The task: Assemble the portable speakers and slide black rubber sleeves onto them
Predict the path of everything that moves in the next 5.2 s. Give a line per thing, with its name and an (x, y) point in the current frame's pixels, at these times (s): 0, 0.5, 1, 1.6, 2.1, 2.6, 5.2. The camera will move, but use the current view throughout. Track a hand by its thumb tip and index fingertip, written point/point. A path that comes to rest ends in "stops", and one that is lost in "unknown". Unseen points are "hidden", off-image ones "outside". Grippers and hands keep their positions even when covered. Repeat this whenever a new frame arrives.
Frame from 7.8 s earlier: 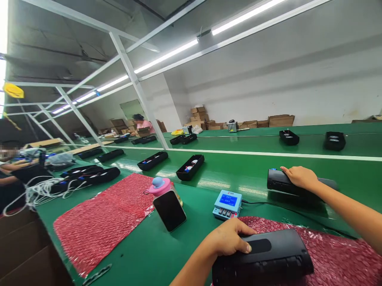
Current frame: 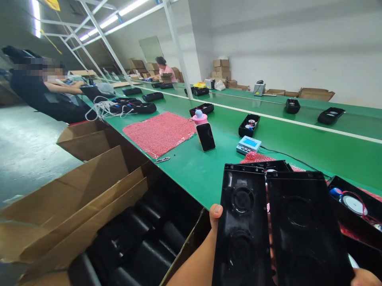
black speaker body: (364, 256) (364, 256) (364, 256) (364, 256) (364, 256) (364, 256) (325, 254)
black patterned speaker cover: hidden hidden (337, 191) (273, 180) (270, 185) (253, 176) (263, 171)
black patterned speaker cover: hidden hidden (201, 210) (200, 204) (198, 205) (195, 202) outside

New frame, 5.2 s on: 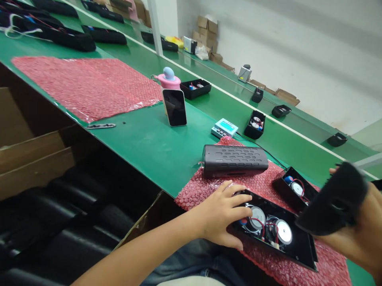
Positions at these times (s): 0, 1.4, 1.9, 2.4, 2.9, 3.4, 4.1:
black speaker body: (234, 170) (234, 170) (234, 170) (234, 170) (227, 168) (226, 161) (221, 160)
black speaker body: (272, 229) (259, 231) (259, 237) (254, 228) (266, 207) stops
black patterned speaker cover: (235, 158) (235, 158) (235, 158) (235, 158) (232, 153) (233, 148) (230, 148)
black patterned speaker cover: (333, 200) (255, 219) (258, 225) (257, 218) (266, 205) stops
left hand: (245, 253)/(253, 218) (243, 247)/(242, 188) (242, 246)/(240, 185) (239, 248)/(247, 198) (219, 173)/(226, 147) (222, 164)/(225, 141) (221, 164)/(225, 140)

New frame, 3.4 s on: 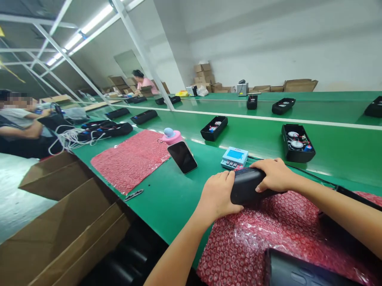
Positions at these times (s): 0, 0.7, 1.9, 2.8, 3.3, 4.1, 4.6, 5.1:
black speaker body: (248, 195) (243, 195) (249, 202) (245, 194) (240, 194) (242, 194) (249, 194) (250, 196)
black speaker body: (310, 276) (310, 276) (310, 276) outside outside outside outside outside
black patterned speaker cover: (248, 184) (244, 185) (250, 191) (246, 183) (241, 184) (242, 184) (250, 184) (251, 185)
black patterned speaker cover: (313, 270) (313, 270) (313, 270) outside (326, 275) (322, 283) (328, 285) (326, 285)
left hand: (240, 208)/(236, 177) (239, 208)/(235, 176) (245, 207)/(246, 172) (243, 190)/(243, 167) (240, 186)/(241, 166) (244, 187)/(244, 166) (246, 192)/(246, 167) (246, 193)/(246, 167)
right hand: (256, 189)/(250, 171) (248, 191)/(249, 175) (259, 205)/(255, 175) outside/(354, 264) outside/(345, 245) outside/(339, 259) outside/(337, 258) outside/(336, 259)

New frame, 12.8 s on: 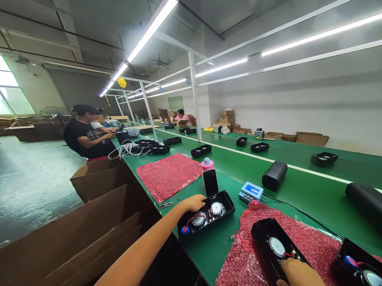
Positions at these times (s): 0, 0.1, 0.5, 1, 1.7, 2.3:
black speaker body: hidden hidden (267, 254) (260, 258) (245, 276) (242, 274)
left hand: (209, 204)/(207, 202) (210, 203)/(208, 200) (219, 214)/(216, 215) (224, 218)/(215, 215) stops

